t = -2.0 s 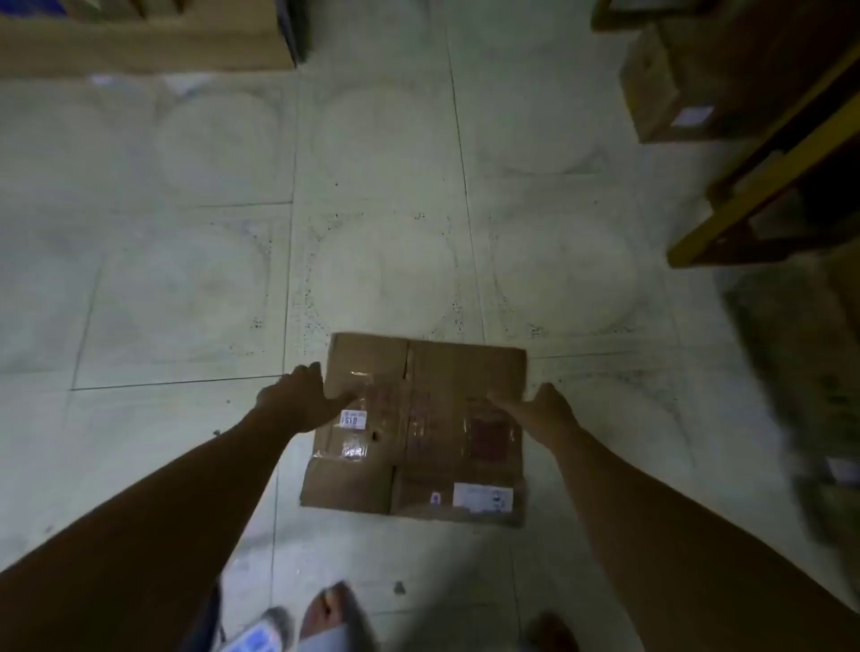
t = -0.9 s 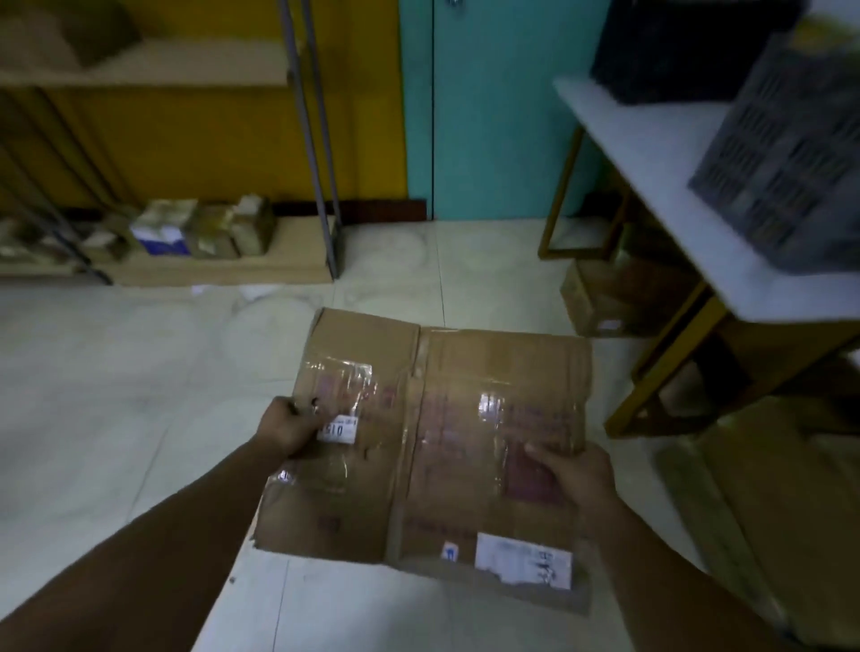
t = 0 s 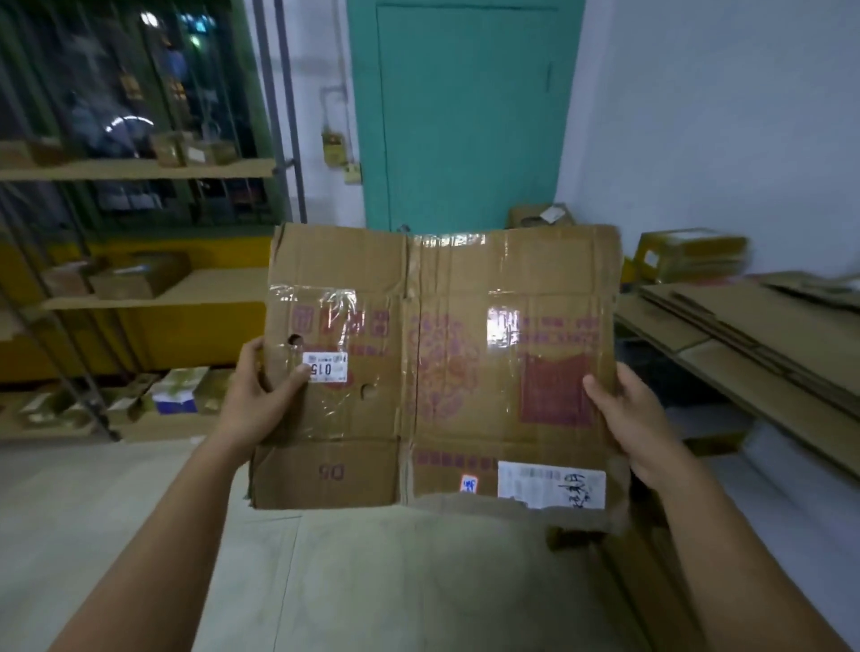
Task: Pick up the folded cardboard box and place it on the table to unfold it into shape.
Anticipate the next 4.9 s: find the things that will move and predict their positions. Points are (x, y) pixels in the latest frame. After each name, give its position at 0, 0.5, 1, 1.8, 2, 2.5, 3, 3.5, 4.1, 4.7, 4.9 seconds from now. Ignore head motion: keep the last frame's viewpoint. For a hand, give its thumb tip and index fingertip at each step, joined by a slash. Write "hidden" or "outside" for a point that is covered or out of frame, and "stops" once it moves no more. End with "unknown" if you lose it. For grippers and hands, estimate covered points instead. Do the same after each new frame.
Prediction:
brown cardboard box with pink print: (438, 370) (621, 437) outside hidden hidden hidden hidden hidden hidden hidden hidden
left hand: (309, 366)/(276, 336) (513, 375)/(507, 355) outside unknown
right hand: (586, 373)/(582, 360) outside unknown

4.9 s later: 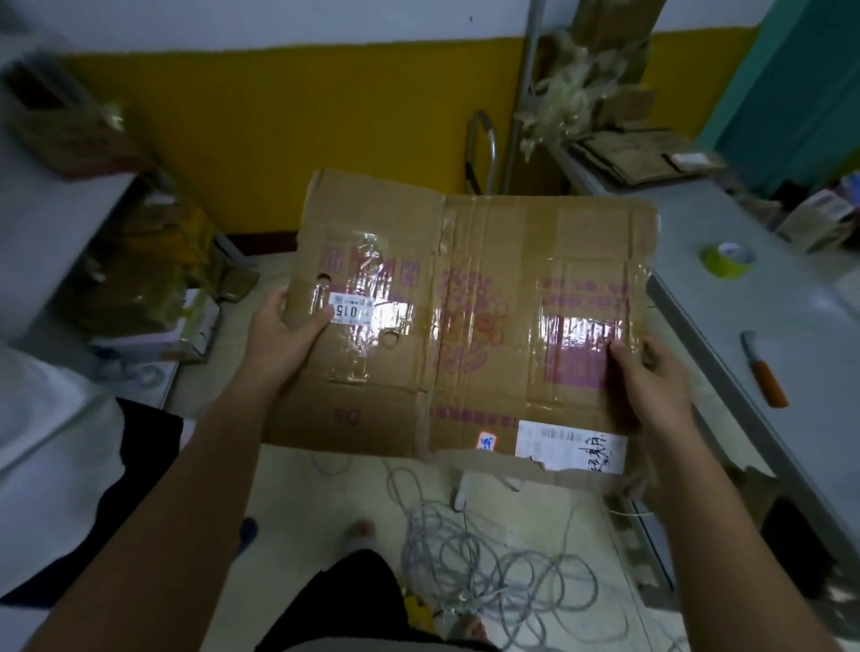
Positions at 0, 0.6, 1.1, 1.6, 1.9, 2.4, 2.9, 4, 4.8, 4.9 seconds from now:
brown cardboard box with pink print: (462, 329) (487, 212) (581, 206) (764, 219) (825, 231) outside outside outside outside outside
left hand: (333, 306)/(307, 285) (401, 184)/(391, 169) (505, 167)/(499, 149) (673, 164)/(660, 150) (738, 167)/(723, 153) (808, 187)/(797, 179) (844, 197)/(833, 203) (787, 285)/(844, 272) (827, 258)/outside (851, 246)/outside
right hand: (618, 336)/(616, 328) (608, 235)/(606, 238) (703, 249)/(702, 249) outside outside outside outside (791, 361)/outside outside outside

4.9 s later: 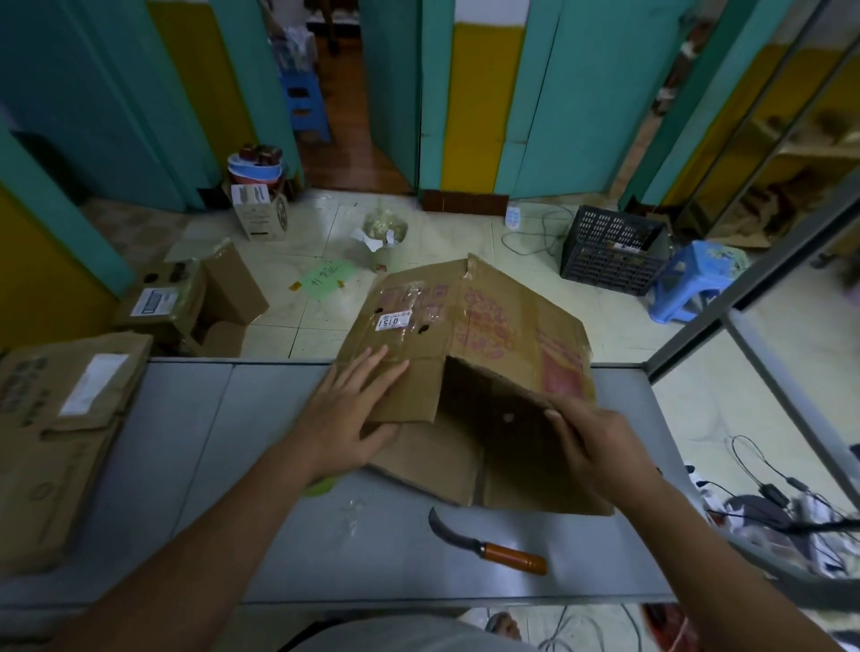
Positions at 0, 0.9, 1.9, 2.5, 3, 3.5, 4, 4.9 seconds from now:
brown cardboard box with pink print: (470, 380) (487, 372) (487, 355) (495, 363) (486, 375) (473, 373) (461, 363) (487, 350)
left hand: (400, 422)/(404, 354) (393, 349)/(378, 319) (376, 308)/(374, 298) (426, 340)/(390, 286) (410, 363)/(356, 283) (384, 352)/(386, 291) (377, 331)/(374, 269) (401, 406)/(389, 386)
right hand: (554, 412)/(533, 394) (520, 304)/(507, 291) (611, 335)/(602, 349) (592, 333)/(599, 300) (553, 373)/(609, 327) (558, 380)/(590, 326) (547, 484)/(567, 331) (548, 423)/(576, 393)

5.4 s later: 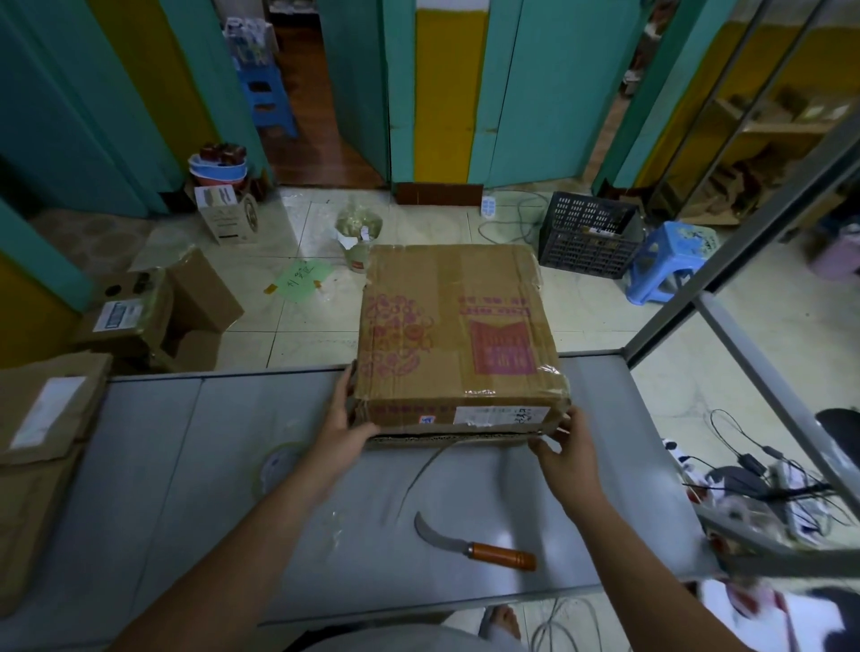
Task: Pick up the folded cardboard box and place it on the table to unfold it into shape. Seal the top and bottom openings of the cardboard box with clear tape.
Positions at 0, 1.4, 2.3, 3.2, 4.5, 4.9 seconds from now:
brown cardboard box with pink print: (457, 350) (482, 391) (474, 394) (468, 408) (461, 414) (457, 414)
yellow-green roll of clear tape: (284, 472) (284, 472) (284, 472) (284, 472) (283, 484) (268, 461)
left hand: (376, 426)/(353, 360) (361, 424)/(392, 426) (397, 368)/(355, 309) (369, 320)/(385, 331) (305, 465)/(303, 466) (266, 502)/(274, 491)
right hand: (535, 440)/(549, 411) (562, 453)/(553, 445) (557, 374)/(567, 323) (532, 426)/(519, 349) (485, 397)/(472, 349) (461, 390)/(455, 355)

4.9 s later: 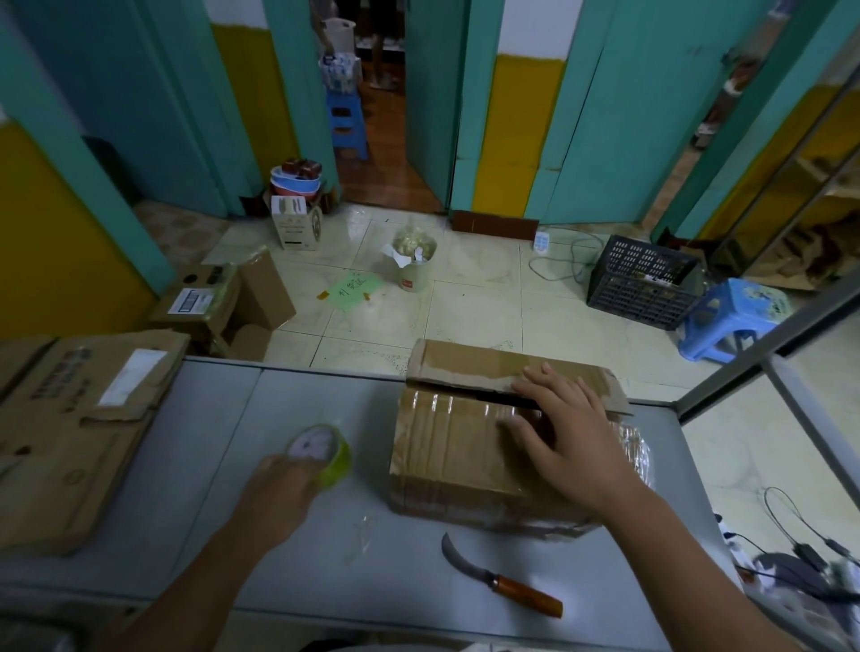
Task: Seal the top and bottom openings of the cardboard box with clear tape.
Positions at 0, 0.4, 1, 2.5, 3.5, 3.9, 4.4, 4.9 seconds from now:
yellow-green roll of clear tape: (318, 454) (361, 321) (451, 327) (444, 359) (479, 383) (448, 377) (451, 382) (441, 366)
left hand: (306, 495)/(315, 485) (361, 365)/(364, 351) (457, 378)/(454, 376) (477, 375)/(464, 365) (470, 360)/(465, 384) (478, 369)/(435, 386) (476, 358)/(434, 391) (457, 333)/(405, 360)
right hand: (514, 416)/(511, 381) (491, 396)/(490, 360) (488, 354)/(497, 315) (503, 371)/(516, 341) (545, 361)/(542, 358) (579, 349)/(573, 348) (605, 348)/(602, 341) (649, 371)/(643, 364)

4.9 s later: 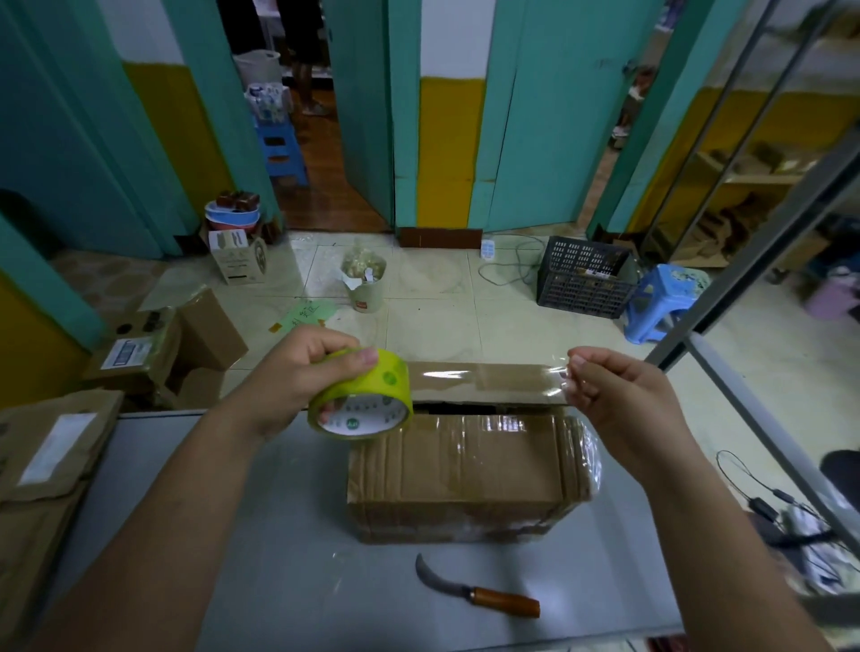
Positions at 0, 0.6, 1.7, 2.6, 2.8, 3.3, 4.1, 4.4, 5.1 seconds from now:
yellow-green roll of clear tape: (360, 395) (408, 441) (394, 429) (392, 433) (392, 434) (393, 434) (408, 427) (350, 411) (281, 424)
left hand: (382, 357)/(341, 390) (473, 401)/(426, 411) (454, 414)/(431, 429) (453, 420)/(431, 430) (454, 419)/(432, 429) (452, 419)/(432, 429) (419, 404)/(404, 426) (395, 397)/(357, 409) (334, 411)/(278, 407)
right hand: (575, 365)/(568, 359) (636, 394)/(634, 390) (591, 416)/(588, 417) (564, 427)/(567, 433) (562, 433)/(543, 449) (594, 391)/(579, 383) (510, 409)/(497, 388) (503, 413)/(493, 382) (494, 416)/(491, 381)

